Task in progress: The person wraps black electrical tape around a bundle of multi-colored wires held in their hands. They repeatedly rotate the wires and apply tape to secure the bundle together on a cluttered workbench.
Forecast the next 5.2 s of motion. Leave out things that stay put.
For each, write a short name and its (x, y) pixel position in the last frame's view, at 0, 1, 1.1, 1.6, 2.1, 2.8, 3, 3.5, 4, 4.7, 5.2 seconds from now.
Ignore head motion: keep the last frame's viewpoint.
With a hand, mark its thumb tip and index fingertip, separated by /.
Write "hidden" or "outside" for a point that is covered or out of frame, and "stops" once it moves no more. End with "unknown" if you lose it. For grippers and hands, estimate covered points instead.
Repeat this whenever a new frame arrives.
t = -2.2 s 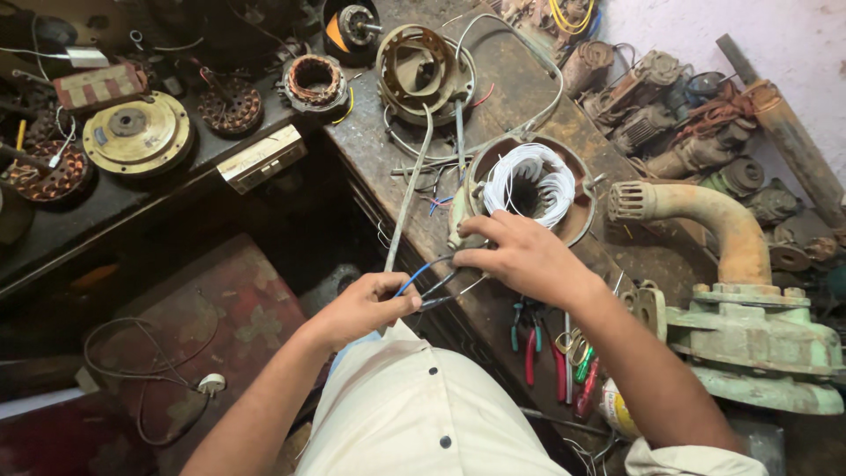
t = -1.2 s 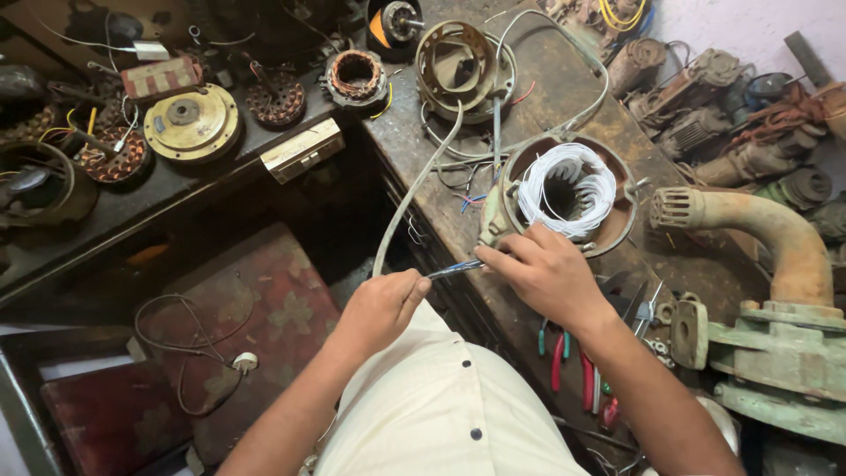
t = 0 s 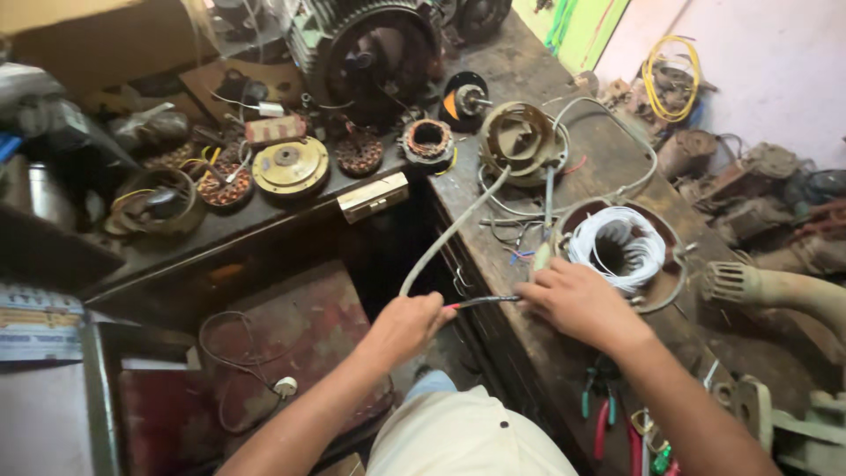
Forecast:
roll of black electrical tape: hidden (488, 343) (482, 340) (470, 353) (458, 377) (454, 325) (455, 331) (453, 303) (444, 308) (452, 305) (456, 338)
bundle of multi-colored wires with grey cable: (478, 301) (461, 309) (460, 304) (468, 317) (451, 321) (464, 313) (460, 311) (468, 314) (457, 321) (461, 317) (470, 316)
left hand: (454, 311)/(431, 313) (431, 336)/(448, 323) (437, 338)/(448, 321) (442, 352)/(442, 336) (433, 363)/(443, 345) (423, 321)/(435, 287) (425, 318)/(434, 307) (436, 321)/(429, 313) (435, 331)/(433, 321) (437, 325)/(440, 316) (435, 320)/(441, 312)
right hand: (524, 307)/(521, 288) (473, 362)/(480, 354) (470, 363)/(476, 356) (451, 371)/(467, 359) (444, 399)/(458, 388) (440, 342)/(450, 330) (443, 349)/(451, 339) (455, 321)/(481, 302) (459, 342)/(484, 300) (474, 336)/(484, 323) (477, 339)/(486, 337)

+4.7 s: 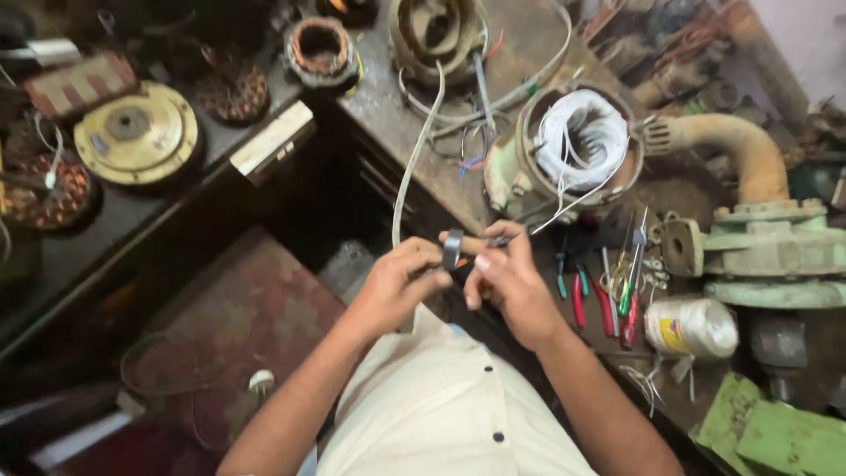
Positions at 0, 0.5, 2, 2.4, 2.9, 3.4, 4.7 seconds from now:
roll of black electrical tape: (452, 249) (464, 279) (452, 237) (449, 218) (464, 246) (464, 213) (485, 235)
bundle of multi-colored wires with grey cable: (468, 258) (476, 253) (468, 245) (469, 226) (477, 228) (487, 224) (489, 226)
left hand: (447, 277)/(445, 266) (442, 272)/(443, 260) (453, 256)/(442, 253) (452, 227)/(438, 229) (452, 254)/(454, 229) (468, 238)/(457, 216) (473, 243)/(475, 224)
right hand: (489, 273)/(492, 254) (485, 272)/(494, 265) (474, 250)/(476, 234) (498, 230)/(479, 212) (493, 233)/(481, 214) (496, 235)/(496, 219) (501, 237)/(495, 217)

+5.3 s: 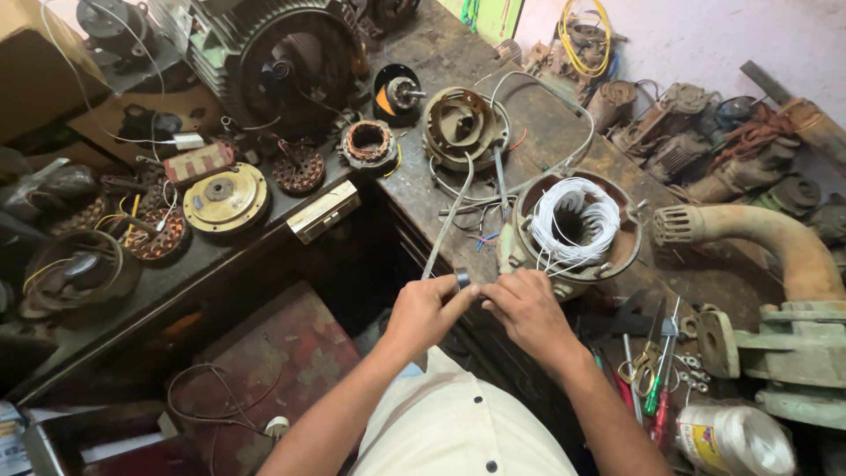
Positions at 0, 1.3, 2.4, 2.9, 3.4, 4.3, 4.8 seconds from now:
roll of black electrical tape: (461, 279) (467, 282) (470, 295) (473, 319) (474, 280) (481, 310) (481, 268)
left hand: (474, 294)/(455, 301) (469, 312)/(467, 291) (474, 276)/(460, 302) (462, 305)/(466, 290) (480, 297)/(466, 299) (477, 316)/(475, 288) (482, 280)/(464, 273)
right hand: (485, 308)/(486, 293) (482, 308)/(483, 293) (483, 307)/(487, 291) (481, 309)/(485, 294) (483, 308)/(488, 293) (507, 301)/(498, 281) (504, 295)/(498, 277)

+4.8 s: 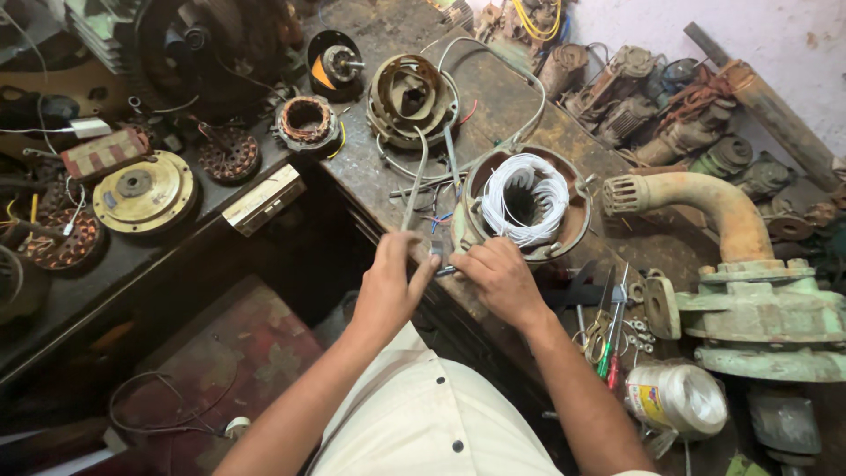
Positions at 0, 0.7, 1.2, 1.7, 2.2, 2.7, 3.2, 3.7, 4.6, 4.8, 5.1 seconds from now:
roll of black electrical tape: (436, 251) (452, 255) (447, 283) (453, 259) (468, 286) (464, 255) (472, 283) (491, 275) (480, 270) (475, 248) (483, 272)
bundle of multi-colored wires with grey cable: (446, 270) (445, 272) (450, 269) (450, 276) (466, 266) (464, 271) (469, 268) (482, 260) stops
left hand: (437, 264)/(419, 257) (447, 275)/(430, 273) (440, 280)/(439, 262) (451, 278)/(438, 270) (450, 260)/(432, 287) (456, 279)/(452, 268) (454, 266)/(439, 275) (470, 259)/(448, 271) (478, 251)/(468, 270) (478, 258)/(458, 266) (475, 269)/(467, 261)
right hand: (462, 277)/(454, 258) (461, 275)/(457, 259) (466, 279)/(458, 261) (460, 279)/(462, 264) (465, 289)/(476, 283) (484, 272)/(489, 259) (483, 278)/(494, 272) (491, 277)/(503, 266) (487, 275)/(497, 268) (507, 280)/(514, 268) (494, 274)/(507, 264)

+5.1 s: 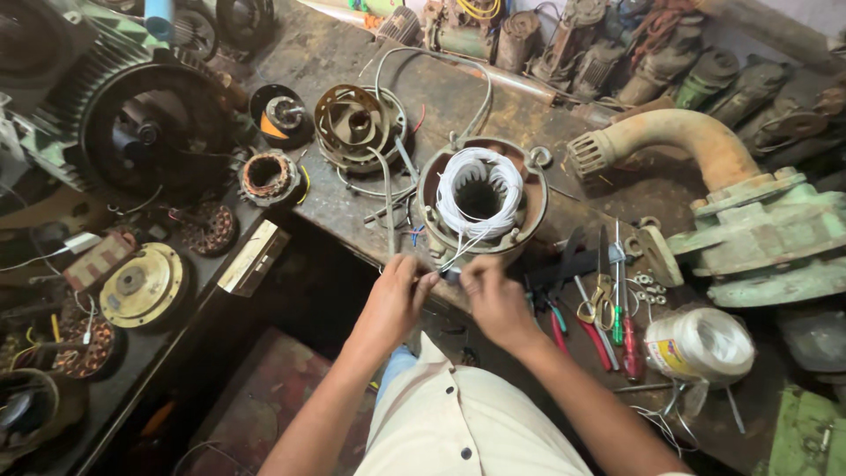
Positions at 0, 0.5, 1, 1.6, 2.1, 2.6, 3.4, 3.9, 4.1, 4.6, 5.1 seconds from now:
roll of black electrical tape: (452, 275) (457, 275) (435, 249) (447, 268) (440, 274) (438, 272) (443, 261) (436, 236) (434, 230) (428, 242) (450, 254)
bundle of multi-colored wires with grey cable: (443, 268) (444, 258) (440, 266) (436, 251) (435, 254) (430, 254) (437, 243) (443, 242) (445, 241) (439, 249) (434, 252)
left hand: (437, 277)/(429, 271) (446, 252)/(434, 276) (428, 284)/(436, 258) (432, 264)/(428, 251) (422, 268)/(425, 256) (420, 264)/(423, 251) (430, 268)/(428, 246) (448, 238)/(437, 261) (438, 245)/(423, 243) (437, 253)/(420, 244) (433, 248)/(437, 257)
right hand: (464, 274)/(475, 261) (461, 277)/(468, 268) (455, 252)/(448, 238) (460, 248)/(447, 241) (453, 240)/(444, 236) (463, 246)/(449, 241) (456, 249)/(458, 240) (452, 252)/(454, 241) (456, 249)/(457, 238) (449, 248)/(454, 241) (457, 272)/(458, 240)

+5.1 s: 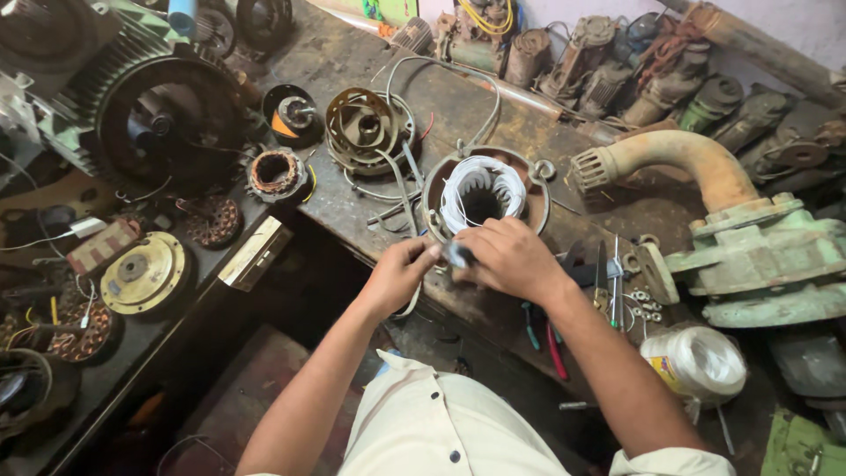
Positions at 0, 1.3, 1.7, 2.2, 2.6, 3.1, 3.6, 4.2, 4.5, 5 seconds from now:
roll of black electrical tape: (457, 255) (455, 265) (447, 261) (449, 233) (451, 264) (461, 236) (454, 260) (462, 268) (465, 267) (464, 325)
bundle of multi-colored wires with grey cable: (442, 253) (449, 248) (447, 243) (443, 249) (450, 244) (446, 246) (454, 242) (453, 249) (460, 248) (450, 246)
left hand: (440, 249)/(443, 258) (441, 256)/(435, 243) (435, 262)/(440, 238) (445, 267)/(442, 248) (442, 262)/(444, 246) (443, 261)/(447, 247) (441, 257)/(446, 239) (450, 243)/(441, 233) (452, 252)/(452, 248) (451, 260)/(446, 254)
right hand: (463, 274)/(465, 241) (466, 256)/(481, 252) (466, 255)/(464, 236) (464, 245)/(469, 215) (462, 269)/(470, 255) (470, 256)/(464, 237) (473, 255)/(472, 245) (471, 252)/(461, 259) (462, 259)/(450, 278) (465, 334)/(463, 335)

